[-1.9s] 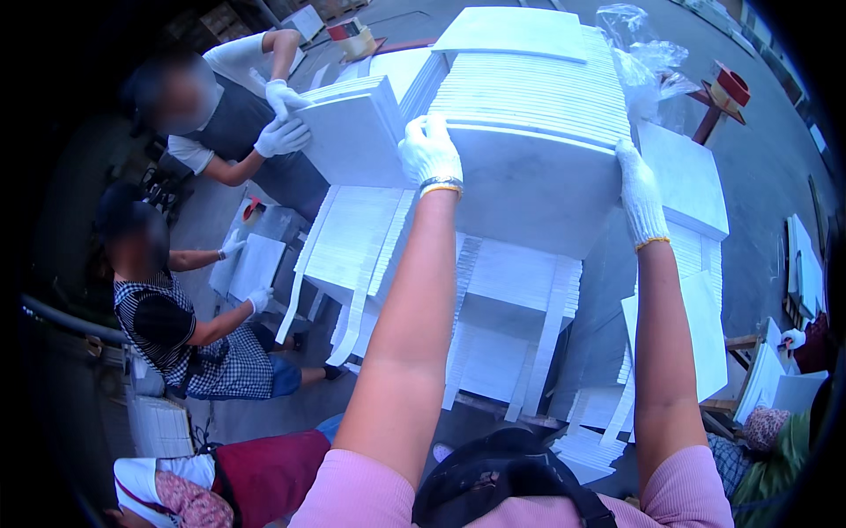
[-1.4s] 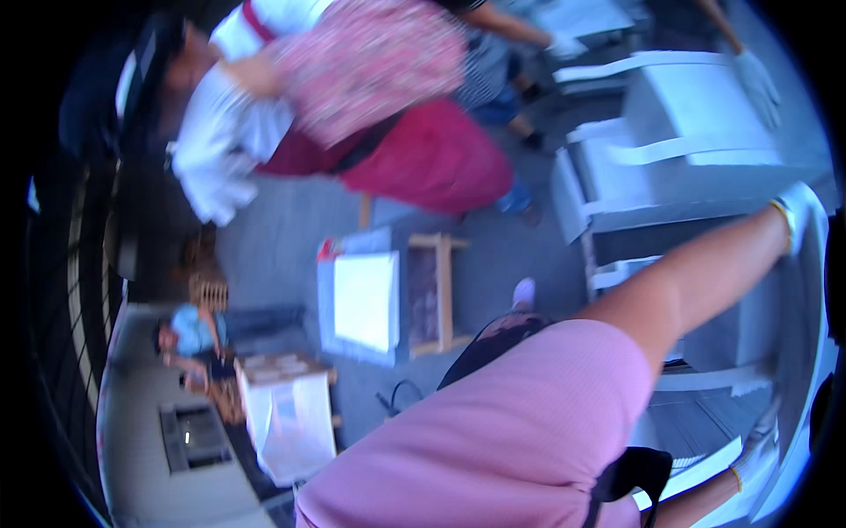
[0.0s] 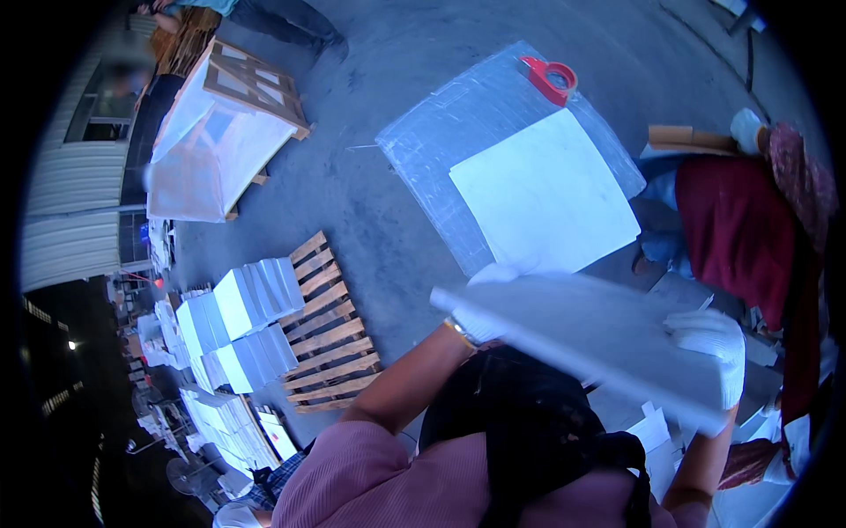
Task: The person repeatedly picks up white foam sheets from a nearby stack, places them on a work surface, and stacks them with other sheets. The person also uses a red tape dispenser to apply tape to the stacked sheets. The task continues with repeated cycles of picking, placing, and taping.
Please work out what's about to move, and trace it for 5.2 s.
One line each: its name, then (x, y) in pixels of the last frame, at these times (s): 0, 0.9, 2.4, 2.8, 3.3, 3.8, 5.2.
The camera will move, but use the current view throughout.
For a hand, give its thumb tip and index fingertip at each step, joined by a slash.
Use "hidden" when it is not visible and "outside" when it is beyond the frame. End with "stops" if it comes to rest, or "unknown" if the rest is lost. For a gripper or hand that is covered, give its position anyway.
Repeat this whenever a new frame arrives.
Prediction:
white marble-patterned tile: (592, 341) (542, 201) stops
white marble-patterned tile: hidden hidden hidden outside outside outside (690, 384)
left hand: (513, 277)/(536, 267) (501, 248)/(493, 252) (464, 285)/(464, 276) (684, 480)/(687, 469) outside outside (661, 378)/(682, 350)
right hand: (676, 351)/(675, 338) (612, 179)/(617, 171) (611, 445)/(608, 438) outside outside outside (708, 451)/(708, 429)

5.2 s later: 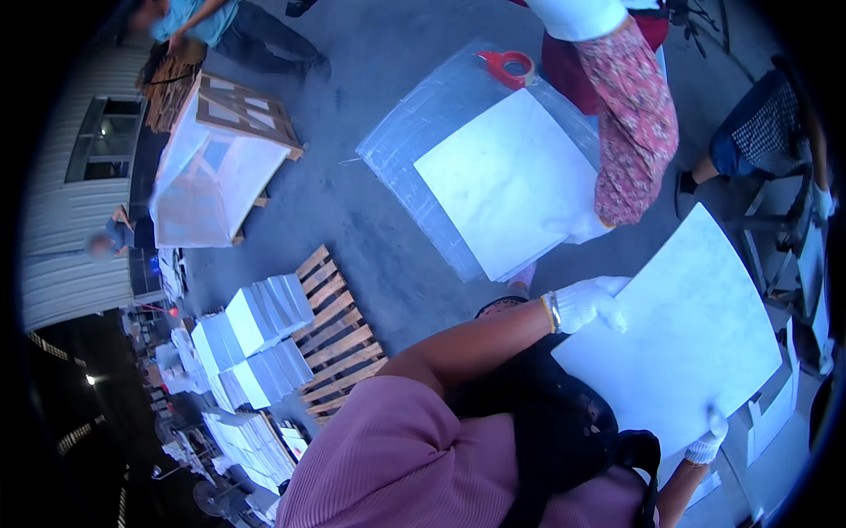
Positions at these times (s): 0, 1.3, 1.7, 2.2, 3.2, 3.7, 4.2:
white marble-patterned tile: (677, 337) (684, 326) (662, 285) (601, 236) (484, 190) (468, 203) (445, 207)
left hand: (623, 322)/(649, 293) (498, 201)/(475, 177) (472, 194)/(446, 166) (500, 217)/(506, 207) (391, 246)/(416, 221) (395, 265)/(413, 233) (391, 273)/(404, 244)
right hand: (712, 413)/(710, 388) (704, 428)/(712, 407) (729, 348)/(722, 338) (653, 292)/(651, 254) (556, 146)/(547, 138) (553, 174)/(544, 177) (513, 170)/(519, 165)

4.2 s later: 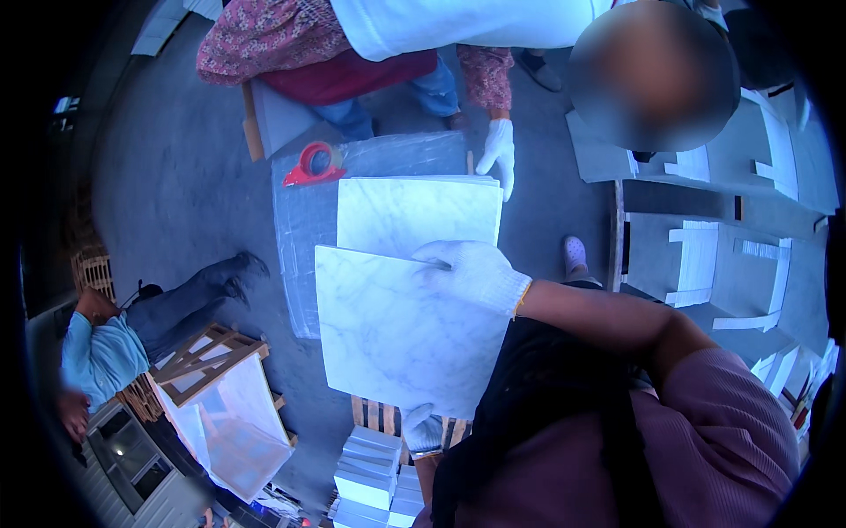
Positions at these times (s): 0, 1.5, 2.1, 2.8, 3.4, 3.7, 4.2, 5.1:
white marble-patterned tile: (410, 330) (412, 262) (416, 255) (418, 256) (397, 249) (397, 249) hidden hidden
left hand: (428, 409)/(413, 376) (437, 345)/(429, 330) (444, 334)/(439, 349) (391, 297)/(373, 288) (398, 225)/(367, 205) (385, 224)/(357, 206) (393, 213)/(368, 193) (383, 231)/(357, 217)
right hand: (426, 277)/(424, 257) (424, 186)/(423, 181) (430, 187)/(424, 171) (526, 193)/(517, 204) (504, 245)/(485, 244) (502, 241)/(482, 239) (492, 202)/(466, 199) (500, 203)/(481, 192)

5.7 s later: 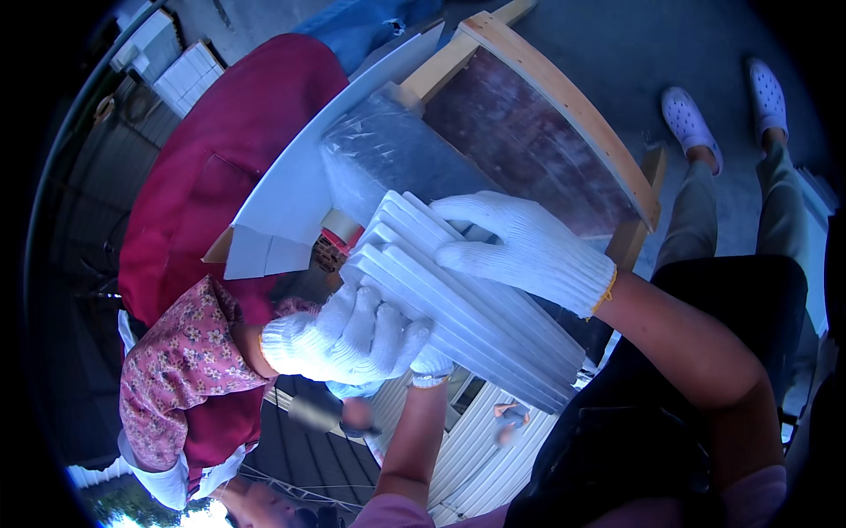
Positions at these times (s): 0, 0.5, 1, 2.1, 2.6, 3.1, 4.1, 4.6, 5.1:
stack of white tiles: (469, 306) (469, 306) (469, 306) (469, 306) (423, 333) (473, 269) (412, 365) (388, 384) (371, 380)
left hand: (402, 299)/(396, 278) (394, 321)/(393, 300) (464, 404)/(449, 383) (529, 384)/(553, 367) (606, 342)/(617, 326) (564, 337)/(577, 291) (466, 417)/(496, 394) (444, 419)/(468, 403) (426, 414)/(444, 393)
right hand: (448, 258)/(438, 214) (443, 289)/(434, 218) (447, 289)/(447, 227) (447, 321)/(487, 218) (359, 326)/(345, 275) (387, 268)/(403, 161) (315, 334)/(329, 258) (309, 359)/(313, 323) (286, 342)/(295, 322)

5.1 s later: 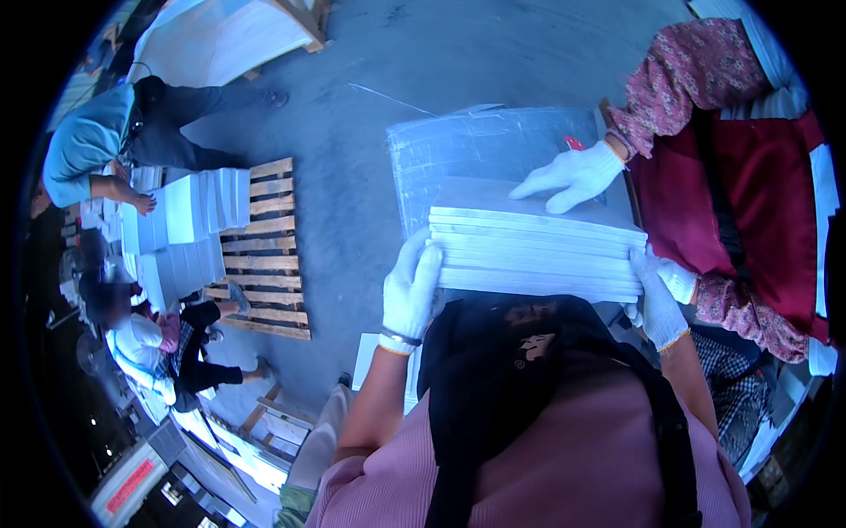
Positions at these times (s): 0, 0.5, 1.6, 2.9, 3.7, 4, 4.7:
stack of white tiles: (535, 244) (537, 226) (528, 234) (522, 235) (520, 227) (521, 226) (540, 205)
left hand: (431, 247)/(427, 235) (448, 211)/(427, 176) (436, 224)/(423, 190) (405, 193)/(443, 177) (421, 184)/(447, 171) (422, 183)/(443, 167) (434, 181)/(423, 168)
right hand: (637, 251)/(621, 268) (632, 232)/(627, 244) (617, 181)/(606, 183) (633, 209)/(611, 206) (635, 230)/(617, 221) (632, 220)/(611, 210) (645, 203)/(616, 189)

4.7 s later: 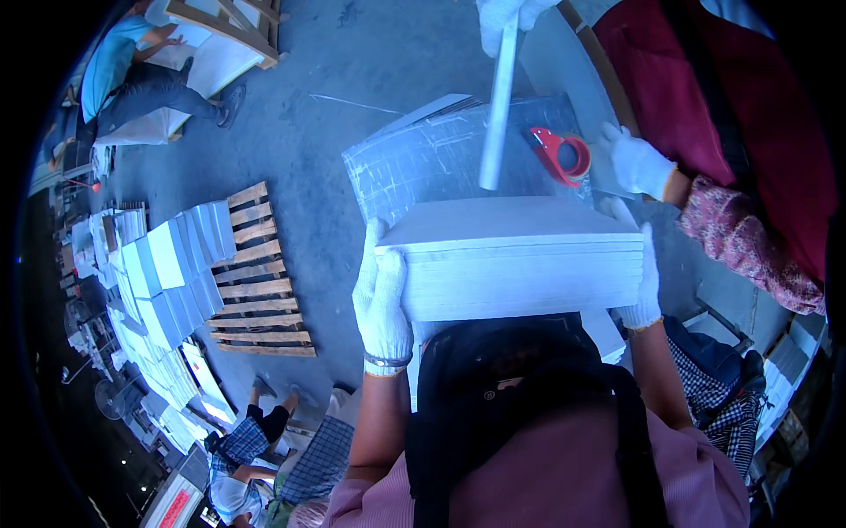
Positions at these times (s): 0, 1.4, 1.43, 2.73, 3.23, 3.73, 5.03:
stack of white tiles: (516, 257) (510, 252) (510, 253) (507, 266) (507, 276) (493, 283) (492, 285)
left hand: (384, 256)/(375, 227) (404, 262)/(383, 230) (404, 264)/(382, 231) (403, 272)/(379, 236) (404, 295)/(378, 257) (412, 297)/(382, 256) (413, 297)/(382, 257)
right hand: (643, 223)/(608, 204) (639, 239)/(630, 217) (638, 238)/(629, 218) (563, 124)/(550, 96) (580, 119)/(571, 79) (579, 127)/(560, 81) (568, 127)/(556, 76)

